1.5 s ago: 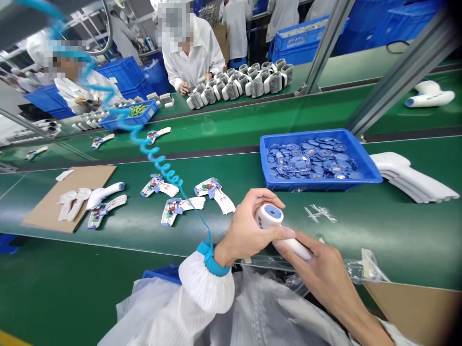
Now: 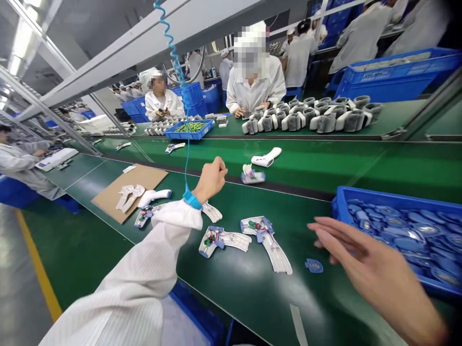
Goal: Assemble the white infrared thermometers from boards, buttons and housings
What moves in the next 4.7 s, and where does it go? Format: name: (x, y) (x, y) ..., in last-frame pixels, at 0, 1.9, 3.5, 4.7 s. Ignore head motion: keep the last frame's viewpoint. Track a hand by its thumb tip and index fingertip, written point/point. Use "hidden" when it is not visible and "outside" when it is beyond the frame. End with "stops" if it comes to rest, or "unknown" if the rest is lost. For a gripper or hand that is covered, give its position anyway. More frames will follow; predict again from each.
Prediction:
thermometer body with circuit board: (253, 175) (306, 286) (354, 309) (364, 332)
left hand: (220, 172)/(223, 169) (311, 311)/(297, 270) (369, 297)/(363, 304) outside/(348, 339)
right hand: (317, 233)/(311, 223) (341, 321)/(331, 298) unknown

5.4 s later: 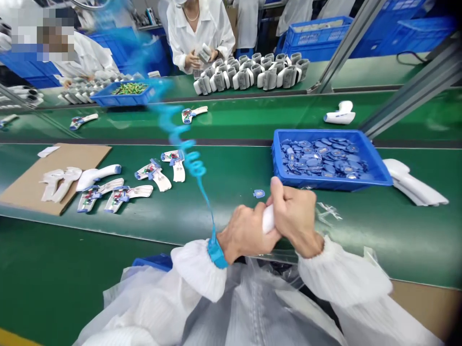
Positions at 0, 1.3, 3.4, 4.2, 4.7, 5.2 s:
thermometer body with circuit board: (269, 220) (269, 189) (274, 99) stops
thermometer body with circuit board: (193, 113) (193, 113) (250, 117) (287, 207) (293, 207) (280, 206)
white housing half shell: (410, 180) (410, 180) (410, 180) (410, 180) (417, 173) (355, 190)
left hand: (281, 235)/(270, 223) (273, 195)/(271, 188) (200, 141)/(197, 145) (283, 211)/(274, 208) (287, 199)/(279, 207) (284, 193)/(283, 207)
right hand: (272, 185)/(271, 215) (290, 186)/(274, 176) (253, 102)/(257, 111) (307, 201)/(302, 209) (407, 179)/(407, 186) unknown

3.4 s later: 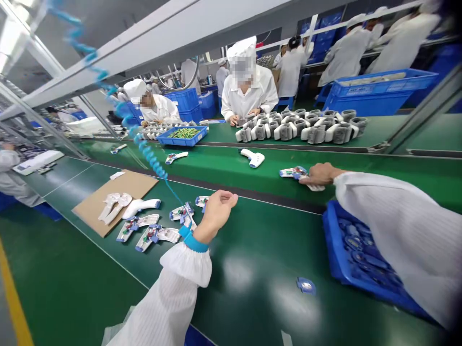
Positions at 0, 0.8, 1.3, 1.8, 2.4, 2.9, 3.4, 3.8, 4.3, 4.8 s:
thermometer body with circuit board: (295, 173) outside outside outside outside outside (286, 321) (294, 287) outside (322, 336)
left hand: (237, 195)/(233, 198) outside/(337, 335) (366, 339)/(347, 334) (361, 328)/(356, 341) outside/(338, 339) outside (276, 329)/(274, 308) (295, 298)/(285, 288) (338, 312)/(327, 307) (308, 303)/(298, 304)
right hand: (300, 159)/(303, 168) outside outside unknown

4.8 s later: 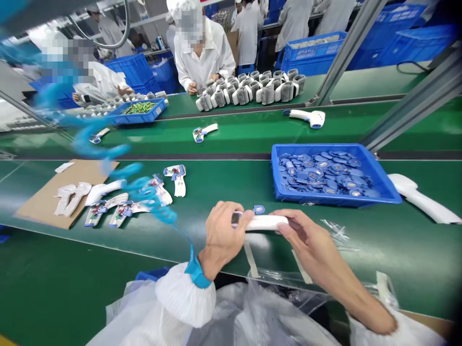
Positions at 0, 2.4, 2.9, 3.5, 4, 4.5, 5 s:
thermometer body with circuit board: (258, 222) (236, 121) stops
thermometer body with circuit board: (204, 132) (279, 212) (286, 217) (279, 225) (267, 232) (273, 238) (245, 215)
white housing half shell: (420, 198) (420, 198) (354, 211) (282, 226) (266, 231) (274, 236) hidden
left hand: (253, 210)/(249, 216) (276, 207)/(268, 208) (281, 209)/(276, 213) (294, 230)/(284, 222) (291, 249)/(284, 230) (285, 249)/(275, 237) (232, 220)/(233, 210)
right hand: (271, 221)/(265, 217) (320, 210)/(320, 217) unknown

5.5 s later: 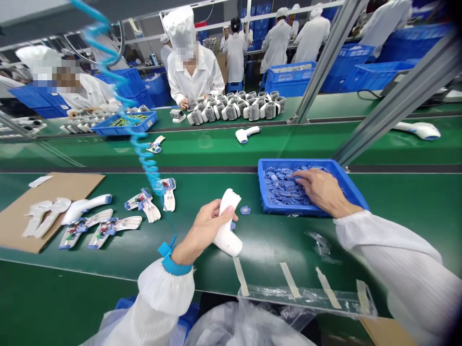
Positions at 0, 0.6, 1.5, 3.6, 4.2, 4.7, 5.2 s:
thermometer body with circuit board: (228, 223) (248, 214) (251, 229) (166, 140) stops
thermometer body with circuit board: (155, 145) (155, 145) (155, 145) (200, 168) (182, 242) (196, 257) (219, 227)
left hand: (237, 205)/(233, 212) (255, 221)/(251, 207) (251, 228)/(251, 224) (213, 181)/(207, 173) (212, 234)/(209, 228) (234, 249)/(229, 220) (226, 236)/(222, 222)
right hand: (298, 178)/(292, 177) (268, 200)/(262, 198) (262, 222)/(255, 219) (242, 185)/(242, 165) (230, 233)/(234, 236) unknown

